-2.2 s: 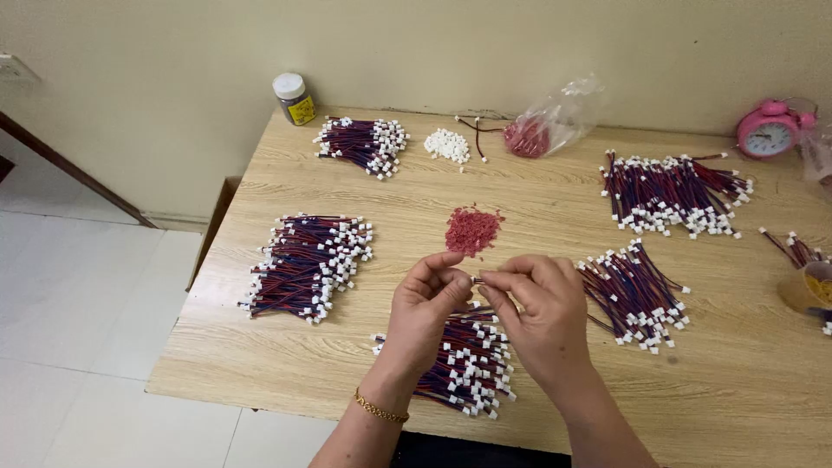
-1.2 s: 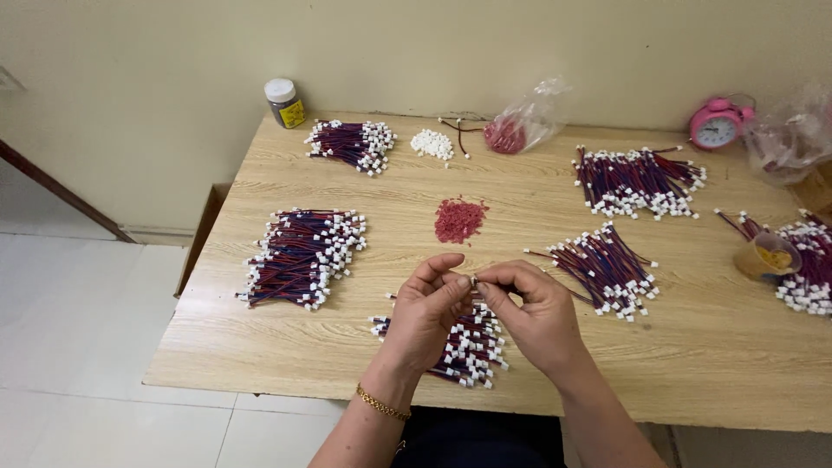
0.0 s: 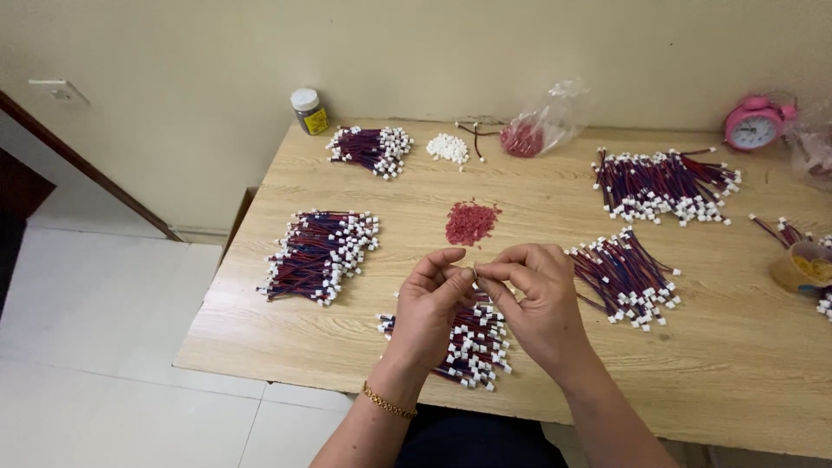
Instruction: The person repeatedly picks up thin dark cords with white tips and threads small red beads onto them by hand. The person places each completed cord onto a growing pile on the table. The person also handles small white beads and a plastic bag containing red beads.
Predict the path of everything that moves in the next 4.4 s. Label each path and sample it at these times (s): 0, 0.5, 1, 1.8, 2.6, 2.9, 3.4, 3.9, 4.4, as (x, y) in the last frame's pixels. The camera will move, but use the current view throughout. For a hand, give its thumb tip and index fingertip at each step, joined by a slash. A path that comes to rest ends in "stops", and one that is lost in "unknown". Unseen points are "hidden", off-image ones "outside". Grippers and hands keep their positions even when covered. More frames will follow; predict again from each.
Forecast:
red and blue cord with white tips: (477, 273) (499, 273) (491, 273) (556, 260) (565, 280) stops
red and blue cord with white tips: hidden hidden hidden hidden (459, 287) (459, 281) (451, 269) (472, 252) (458, 278)
left hand: (470, 274)/(463, 255) (475, 280)/(469, 258) (477, 283)/(473, 262) (427, 263)/(431, 247) (437, 289)/(439, 282) (433, 281)/(434, 276) (415, 274)/(418, 269) (440, 274)/(442, 265) (449, 282)/(451, 274)
right hand: (481, 276)/(478, 270) (482, 285)/(483, 274) (486, 291)/(483, 280) (564, 268)/(562, 265) (474, 243)/(479, 243) (479, 248)/(483, 248) (472, 247)/(477, 247) (499, 266)/(497, 255) (458, 276)/(455, 271)

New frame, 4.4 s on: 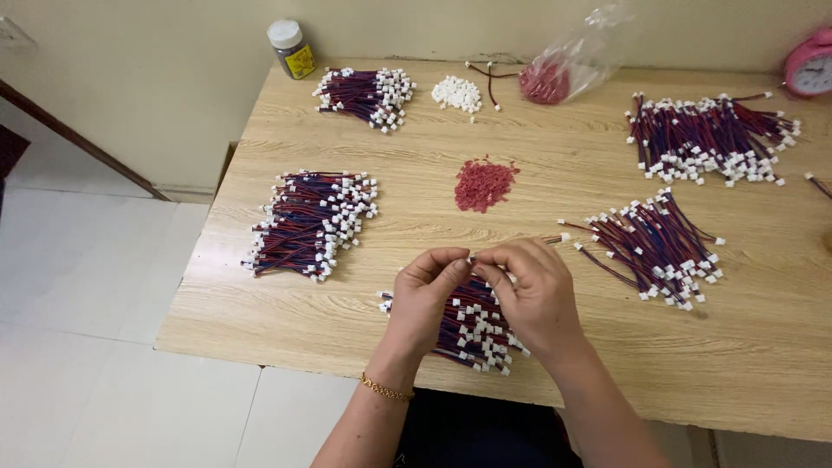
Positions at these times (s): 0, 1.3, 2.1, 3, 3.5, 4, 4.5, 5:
red and blue cord with white tips: (476, 260) (476, 274) (492, 289) (493, 285) (494, 281) (579, 242) hidden hidden
red and blue cord with white tips: hidden hidden hidden hidden hidden hidden (449, 265) (458, 249)
left hand: (464, 263)/(465, 252) (467, 273)/(465, 249) (476, 288)/(473, 259) (477, 285)/(478, 262) (483, 287)/(487, 259) (428, 260)/(428, 248) (418, 266)/(418, 261) (431, 252)/(429, 243)
right hand: (478, 261)/(474, 255) (477, 278)/(472, 267) (478, 294)/(477, 282) (480, 290)/(480, 281) (490, 287)/(482, 276) (579, 240)/(578, 233) (503, 205)/(505, 201) (517, 212)/(517, 206)

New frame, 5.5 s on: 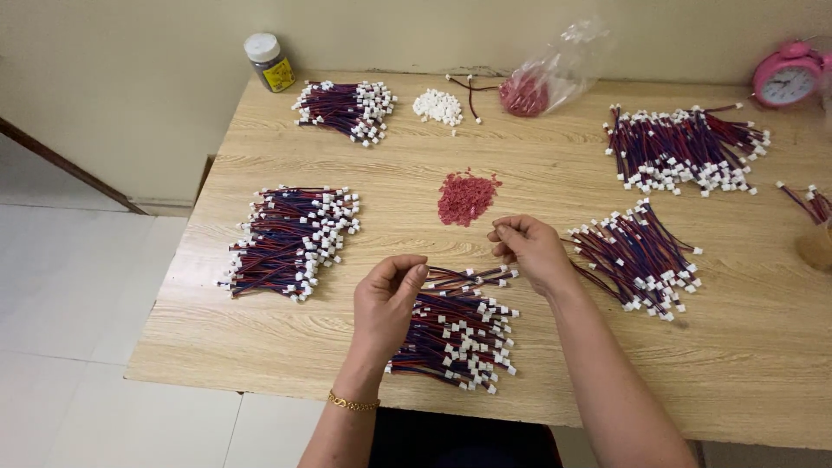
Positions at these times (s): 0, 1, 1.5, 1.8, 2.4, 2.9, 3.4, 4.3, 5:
red and blue cord with white tips: (446, 270) (449, 269) (450, 270) (451, 270) (450, 267) (447, 267) (409, 264) (399, 270) (413, 274)
left hand: (422, 267)/(424, 259) (430, 270)/(431, 263) (429, 270)/(431, 264) (430, 270)/(432, 264) (429, 270)/(431, 265) (427, 270)/(429, 263) (383, 262)/(386, 257) (357, 270)/(361, 265) (375, 273)/(377, 267)
right hand: (498, 229)/(496, 224) (503, 235)/(502, 227) (505, 227)/(508, 222) (515, 227)/(509, 215) (491, 219)/(494, 218) (484, 215)/(486, 215) (471, 236)/(470, 226) (432, 278)/(434, 273) (488, 219)/(484, 210)

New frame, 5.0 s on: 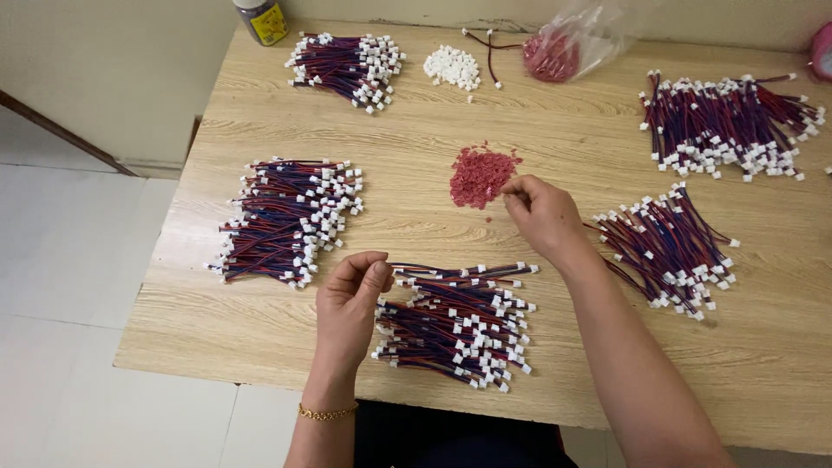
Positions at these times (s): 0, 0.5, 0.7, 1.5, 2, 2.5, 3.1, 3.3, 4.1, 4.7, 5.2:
red and blue cord with white tips: (424, 268) (430, 265) (435, 266) (457, 274) (468, 280) (480, 293) (479, 297) (479, 300) (486, 307) (594, 249) hidden
left hand: (382, 266)/(384, 258) (388, 262)/(392, 255) (394, 263)/(397, 255) (428, 266)/(430, 259) (455, 282)/(460, 269) (465, 288)/(455, 265) (466, 295)/(459, 266) (469, 296)/(463, 267) (474, 306)/(470, 275) (422, 270)/(427, 254) (424, 273)/(426, 264)
right hand: (508, 204)/(503, 194) (504, 207)/(493, 202) (513, 207)/(505, 202) (504, 213)/(508, 216) (487, 293)/(478, 281) (488, 301)/(486, 290) (479, 302)/(479, 292) (475, 303)/(473, 294) (485, 316)/(478, 305) (597, 248)/(597, 240) (511, 226)/(515, 224)

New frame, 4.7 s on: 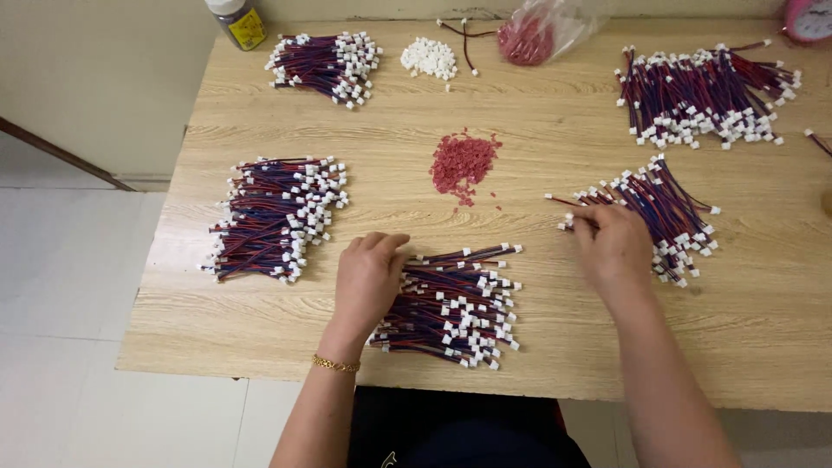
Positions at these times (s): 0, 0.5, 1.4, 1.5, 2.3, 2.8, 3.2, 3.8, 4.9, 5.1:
red and blue cord with white tips: hidden (437, 251) (483, 232) (458, 249) (461, 270) (460, 267) (477, 257) (564, 222) hidden hidden
left hand: (407, 255)/(410, 240) (410, 259)/(412, 250) (437, 250)/(442, 243) (437, 247)/(444, 241) (450, 265)/(445, 243) (450, 264)/(446, 238) (468, 256)/(466, 233) (440, 268)/(438, 260) (401, 231)/(405, 224) (398, 245)/(396, 234)
right hand: (577, 222)/(577, 215) (494, 208)/(498, 206) (488, 261)/(483, 243) (474, 262)/(466, 250) (455, 270)/(448, 263) (459, 272)/(454, 265) (471, 265)/(466, 256) (560, 226)/(557, 214) (489, 194)/(495, 192) (495, 187)/(503, 188)

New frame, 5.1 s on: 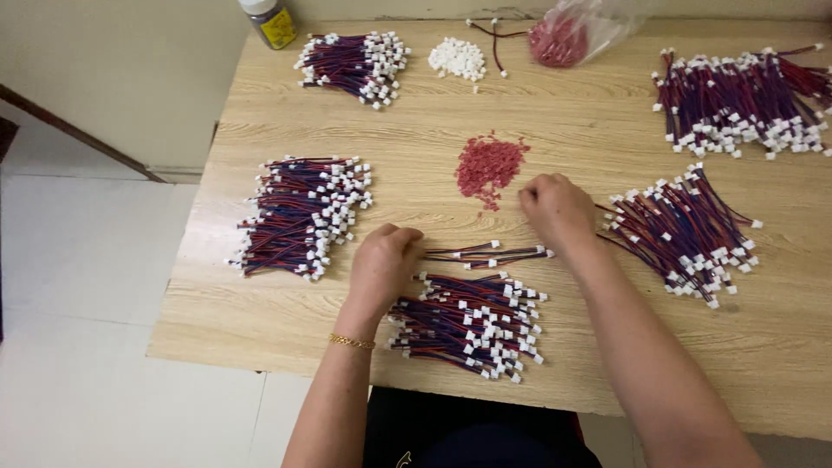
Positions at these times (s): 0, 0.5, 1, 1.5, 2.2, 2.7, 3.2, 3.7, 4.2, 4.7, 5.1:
red and blue cord with white tips: (456, 250) (464, 228) (488, 253) (487, 269) (497, 280) (503, 290) (509, 295) hidden hidden hidden hidden
red and blue cord with white tips: (455, 260) (455, 260) (455, 260) (455, 260) (455, 260) (455, 260) (455, 260) (455, 260) (445, 253) (475, 236) (475, 265)
left hand: (421, 249)/(420, 238) (428, 242)/(421, 237) (475, 254)/(476, 243) (480, 266)/(474, 245) (482, 272)/(477, 247) (494, 287)/(494, 256) (498, 297)/(504, 270) (419, 267)/(418, 247) (413, 250)/(414, 243) (442, 249)/(436, 232) (459, 262)/(462, 250)
right hand: (522, 194)/(530, 195) (535, 248)/(530, 237) (495, 275)/(496, 265) (488, 276)/(485, 272) (492, 282)/(487, 275) (494, 293)/(489, 287) (505, 300)/(499, 287) (521, 230)/(517, 220) (471, 212)/(483, 211) (508, 262)/(514, 242) (487, 274)/(476, 259)

